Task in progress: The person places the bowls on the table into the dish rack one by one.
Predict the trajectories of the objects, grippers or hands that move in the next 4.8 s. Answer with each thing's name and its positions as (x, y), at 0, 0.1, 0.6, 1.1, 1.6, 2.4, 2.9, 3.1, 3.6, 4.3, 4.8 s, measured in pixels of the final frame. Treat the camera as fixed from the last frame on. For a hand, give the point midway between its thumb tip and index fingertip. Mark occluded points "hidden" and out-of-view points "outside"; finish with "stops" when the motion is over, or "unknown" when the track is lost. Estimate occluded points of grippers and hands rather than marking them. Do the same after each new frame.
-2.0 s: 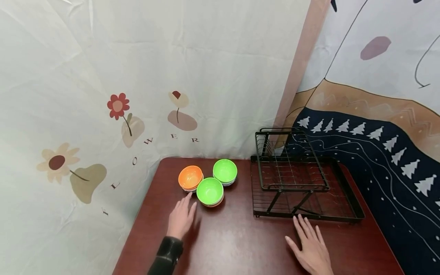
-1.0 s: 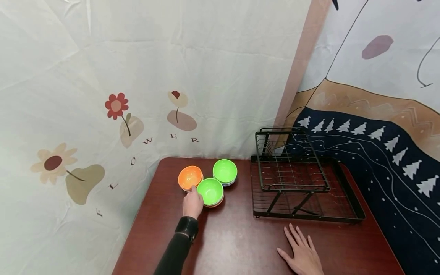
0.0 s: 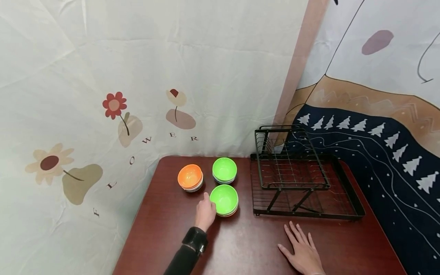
green bowl: (224, 199) (225, 197) (237, 213) (244, 224) (254, 232) (292, 232) (317, 232) (326, 234) (344, 213) (336, 180) (316, 161)
left hand: (210, 200) (212, 199) (222, 214) (230, 224) (240, 226) (235, 233) (205, 236) stops
right hand: (282, 237) (283, 237) (282, 237) (283, 232) (266, 223) unknown

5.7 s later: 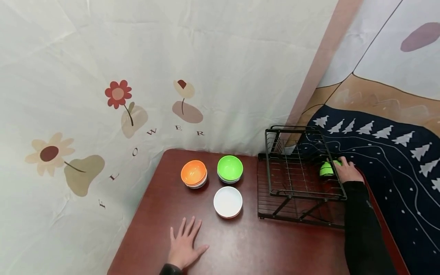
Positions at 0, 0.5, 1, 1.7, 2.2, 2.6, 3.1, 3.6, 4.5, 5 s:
left hand: (206, 235) (206, 235) (206, 235) (206, 235) (206, 235) (206, 235) (206, 236) (206, 236) (217, 202) (217, 195)
right hand: (341, 168) (341, 164) (340, 168) (340, 163) (356, 204) (343, 238) (326, 247) stops

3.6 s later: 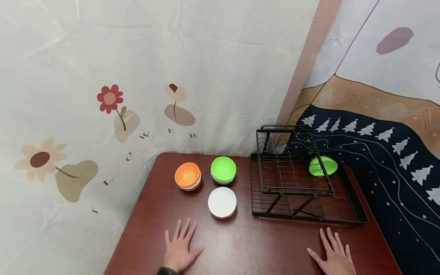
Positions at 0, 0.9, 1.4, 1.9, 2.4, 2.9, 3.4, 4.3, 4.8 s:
white bowl: (222, 202) (222, 202) (224, 200) (226, 203) (240, 229) (241, 230) (253, 240) (309, 234) (330, 221)
left hand: (202, 237) (211, 203) (211, 196) (212, 198) (227, 224) (228, 225) (240, 232) (209, 236) (199, 237)

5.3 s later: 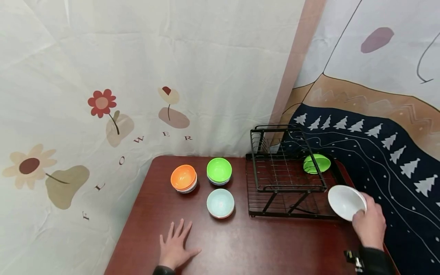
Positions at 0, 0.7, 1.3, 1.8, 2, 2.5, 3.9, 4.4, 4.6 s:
white bowl: (346, 203) (313, 168) (313, 170) (315, 172) (314, 171) (314, 171) (320, 171) stops
right hand: (364, 204) (324, 167) (325, 165) (326, 166) (325, 167) (322, 170) (323, 237) stops

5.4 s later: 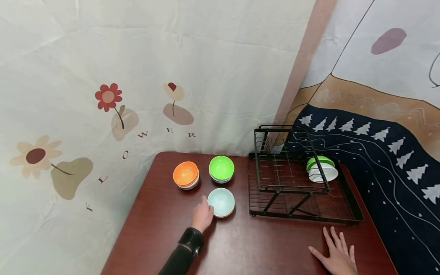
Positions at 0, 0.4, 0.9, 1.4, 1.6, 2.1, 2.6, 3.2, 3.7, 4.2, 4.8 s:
light blue bowl: (221, 202) (220, 204) (217, 201) (226, 207) (237, 218) (244, 224) (251, 232) (255, 237) (289, 237) (316, 242) (338, 226)
left hand: (207, 202) (207, 200) (205, 201) (214, 206) (224, 216) (231, 222) (239, 228) (244, 234) (215, 221) (200, 227) (200, 231)

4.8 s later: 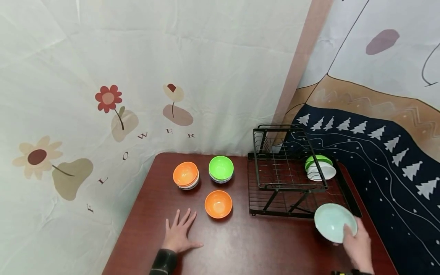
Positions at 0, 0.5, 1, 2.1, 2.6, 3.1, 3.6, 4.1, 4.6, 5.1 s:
light blue bowl: (335, 223) (329, 180) (321, 174) (318, 178) (318, 177) (321, 177) stops
right hand: (351, 221) (340, 181) (328, 174) (324, 176) (325, 178) (331, 175) (340, 201) (318, 233) (307, 240) (306, 239)

